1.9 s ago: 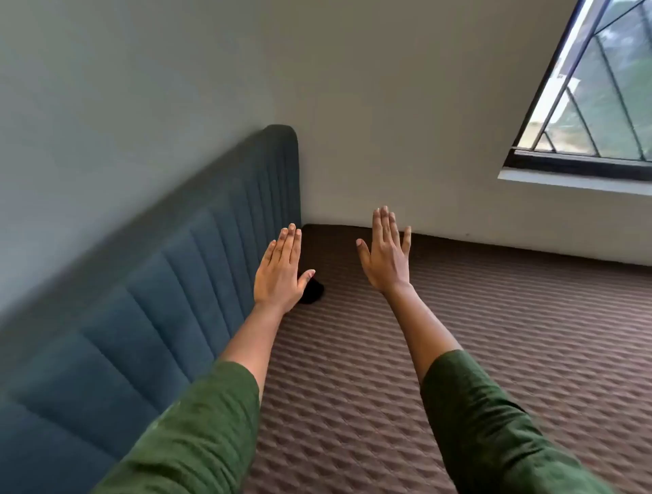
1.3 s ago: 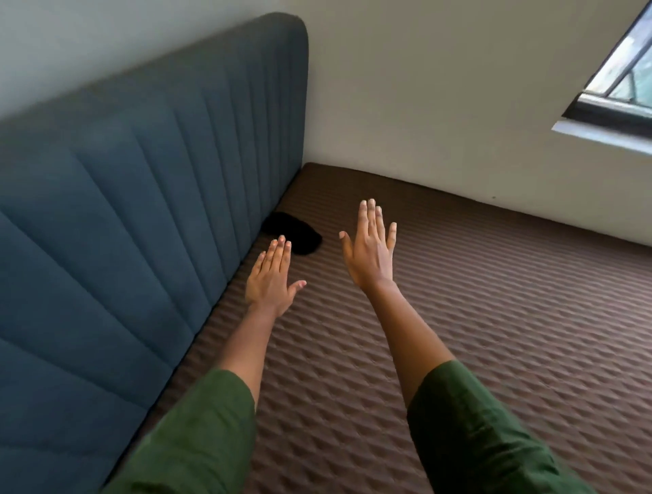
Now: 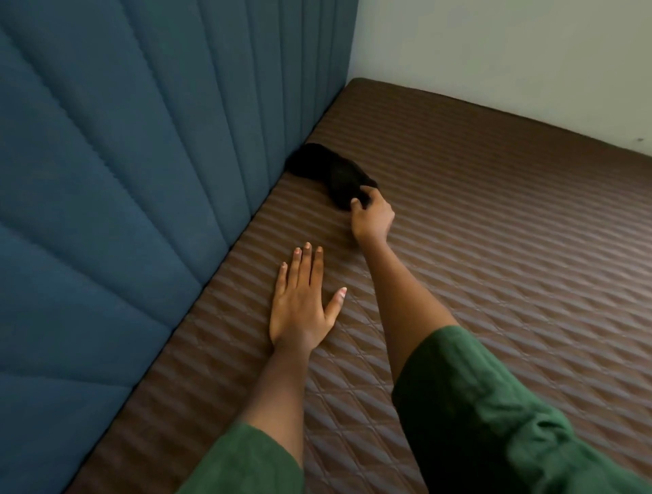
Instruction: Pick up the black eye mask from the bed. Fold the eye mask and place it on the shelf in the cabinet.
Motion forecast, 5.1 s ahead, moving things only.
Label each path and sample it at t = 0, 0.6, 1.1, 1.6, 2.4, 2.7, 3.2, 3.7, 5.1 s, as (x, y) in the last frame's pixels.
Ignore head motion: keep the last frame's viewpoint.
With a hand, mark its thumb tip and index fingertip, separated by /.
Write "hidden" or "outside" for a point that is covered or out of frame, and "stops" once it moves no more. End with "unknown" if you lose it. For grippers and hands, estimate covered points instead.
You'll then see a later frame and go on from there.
black eye mask: (332, 173) (346, 182) hidden hidden hidden hidden hidden hidden hidden
left hand: (343, 287)/(316, 246) (343, 286)/(317, 248) (316, 426)/(311, 344) (352, 207)/(382, 254) unknown
right hand: (358, 198)/(366, 185) (372, 194)/(374, 185) (421, 231)/(401, 218) (479, 220)/(473, 207) unknown

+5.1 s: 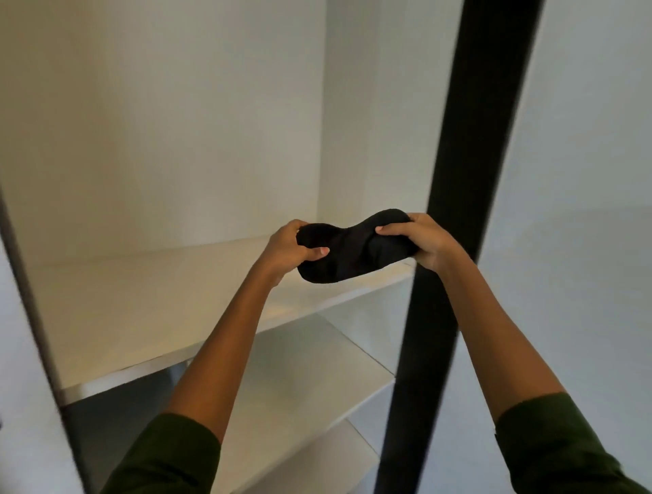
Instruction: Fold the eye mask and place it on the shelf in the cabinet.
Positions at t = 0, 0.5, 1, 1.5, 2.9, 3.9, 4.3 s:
black eye mask: (354, 250) (266, 274) (249, 290) (225, 289) (229, 279) (221, 281) (224, 281)
left hand: (328, 250)/(314, 230) (223, 249)/(230, 256) (214, 288)/(190, 282) (181, 296)/(165, 278) (259, 288)/(209, 265) (252, 288)/(219, 267) (256, 285)/(216, 265)
right hand: (376, 235)/(378, 226) (233, 253)/(231, 237) (268, 257)/(279, 248) (265, 273)/(273, 270) (252, 246)/(249, 237) (201, 248)/(181, 245) (214, 252)/(205, 260)

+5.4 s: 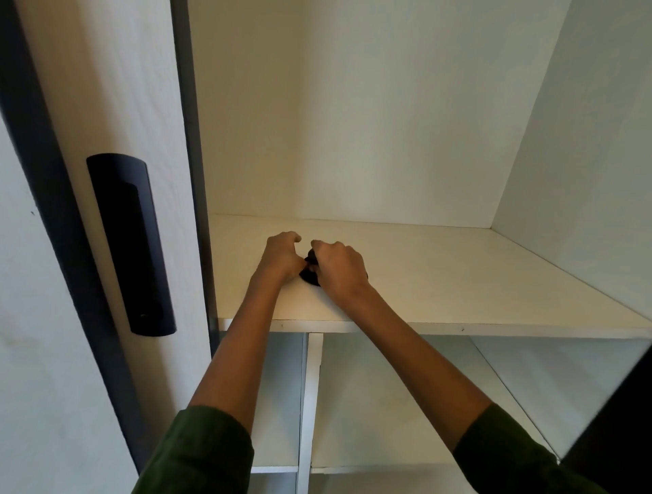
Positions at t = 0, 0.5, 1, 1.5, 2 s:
black eye mask: (314, 268) (337, 266) (327, 267) (329, 268) (334, 268)
left hand: (299, 261)/(296, 237) (298, 257)/(301, 261) (309, 262)/(320, 235) (299, 265)/(310, 247) (284, 249)/(291, 220)
right hand: (317, 258)/(318, 251) (299, 271)/(315, 235) (332, 264)/(339, 255) (335, 269)/(340, 249) (354, 247)/(359, 223)

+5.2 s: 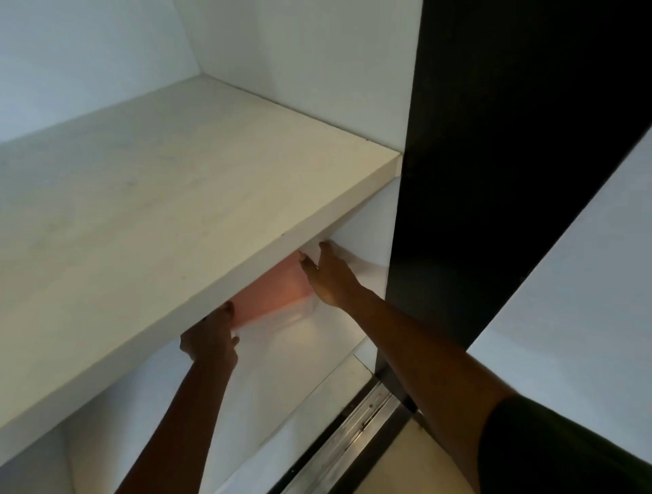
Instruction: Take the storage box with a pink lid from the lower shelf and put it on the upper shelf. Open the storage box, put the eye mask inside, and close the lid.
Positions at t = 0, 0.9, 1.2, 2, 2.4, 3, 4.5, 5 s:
clear plastic storage box: (280, 316) outside hidden hidden hidden hidden hidden hidden
left hand: (236, 305)/(224, 314) outside unknown
right hand: (300, 253)/(320, 242) (519, 378)/(461, 345) unknown

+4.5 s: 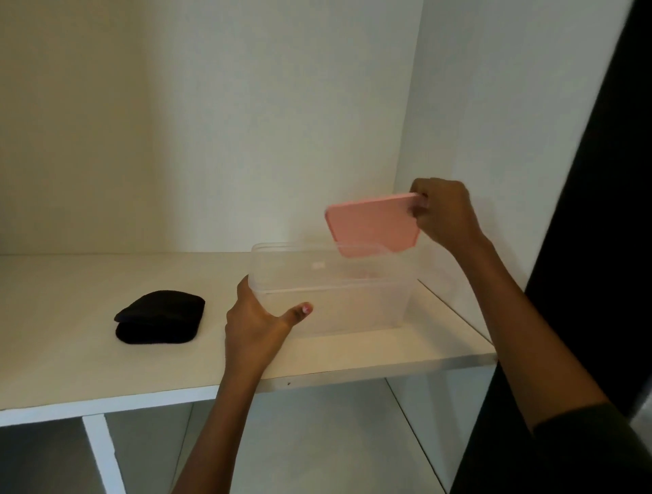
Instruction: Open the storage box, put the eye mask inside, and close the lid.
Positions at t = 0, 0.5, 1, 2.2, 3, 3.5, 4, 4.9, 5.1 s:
black eye mask: (160, 318) (160, 318) (160, 318) (168, 314) (333, 265) (328, 290) (323, 298) stops
clear plastic storage box: (334, 292) (323, 295) (315, 296) (325, 303) stops
pink box lid: (375, 223) (406, 261) (402, 282) (415, 289) (415, 289) (415, 289) (415, 289) (415, 289) (419, 277)
left hand: (309, 302)/(256, 272) (309, 301)/(256, 272) (308, 303)/(253, 273) (145, 302)/(134, 303) (316, 257)/(308, 257) (311, 277)/(303, 275) (300, 285)/(304, 281) (315, 250)/(302, 251) (305, 243)/(295, 243)
right hand: (421, 209)/(415, 205) (426, 309)/(430, 283) (398, 294)/(385, 255) (178, 301)/(198, 268) (340, 255)/(352, 248) (347, 276)/(345, 278) (341, 282)/(340, 279) (375, 257)/(395, 251) (391, 245)/(400, 243)

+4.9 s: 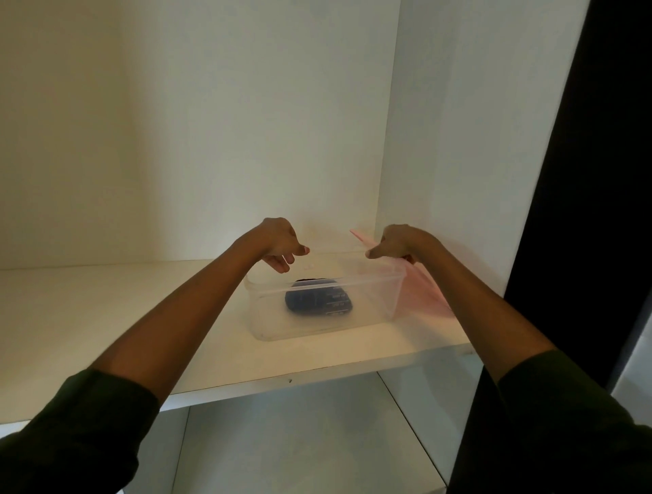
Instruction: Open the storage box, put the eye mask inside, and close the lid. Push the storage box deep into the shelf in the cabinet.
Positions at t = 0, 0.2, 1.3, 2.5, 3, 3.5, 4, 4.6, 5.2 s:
pink box lid: (410, 277) (411, 269) (312, 257) (324, 263) stops
left hand: (309, 250)/(295, 252) (298, 244)/(288, 245) (251, 242)/(243, 247) (262, 244)/(257, 246) (261, 242)/(249, 250) (246, 258)/(232, 313) (256, 273)/(247, 295) (249, 215)/(233, 240) (265, 243)/(263, 241)
right hand: (366, 255)/(385, 249) (381, 243)/(389, 241) (345, 268)/(325, 250) (371, 247)/(375, 244) (372, 244)/(379, 243) (394, 253)/(399, 279) (395, 269)/(394, 276) (376, 233)/(392, 235) (342, 247)/(348, 242)

